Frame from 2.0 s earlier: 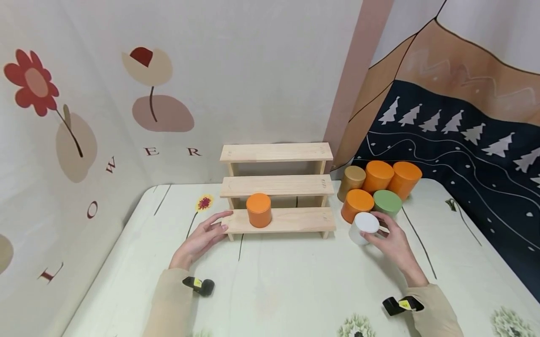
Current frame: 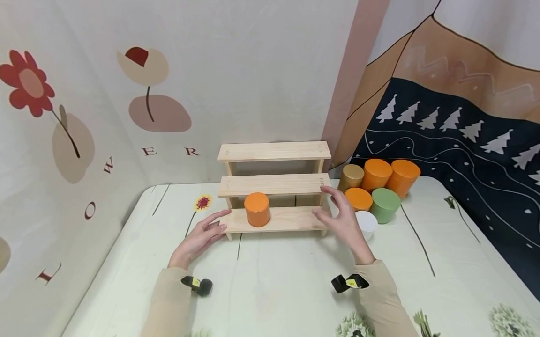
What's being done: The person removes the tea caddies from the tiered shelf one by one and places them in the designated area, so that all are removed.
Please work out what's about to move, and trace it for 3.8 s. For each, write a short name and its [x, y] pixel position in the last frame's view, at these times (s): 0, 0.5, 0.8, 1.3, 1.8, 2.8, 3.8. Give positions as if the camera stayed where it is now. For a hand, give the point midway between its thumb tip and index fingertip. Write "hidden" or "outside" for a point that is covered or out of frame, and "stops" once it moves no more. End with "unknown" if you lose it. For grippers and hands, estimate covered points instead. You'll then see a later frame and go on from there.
short orange tea caddy: [257, 210] [257, 210] [257, 210] [257, 210] [257, 210] [263, 214] [275, 213]
right hand: [310, 200] [285, 205] [275, 206] [255, 202] [246, 203] [252, 209] [266, 208]

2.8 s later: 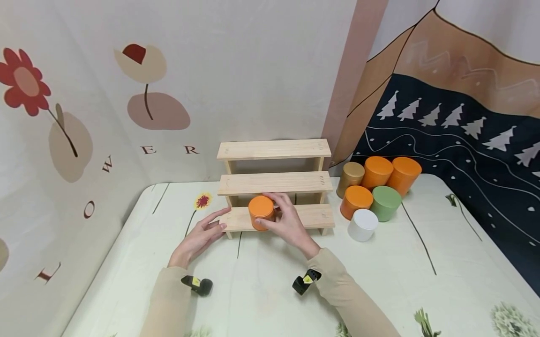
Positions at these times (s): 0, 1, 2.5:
short orange tea caddy: [262, 213] [275, 212] [313, 207]
right hand: [251, 208] [266, 207] [305, 201]

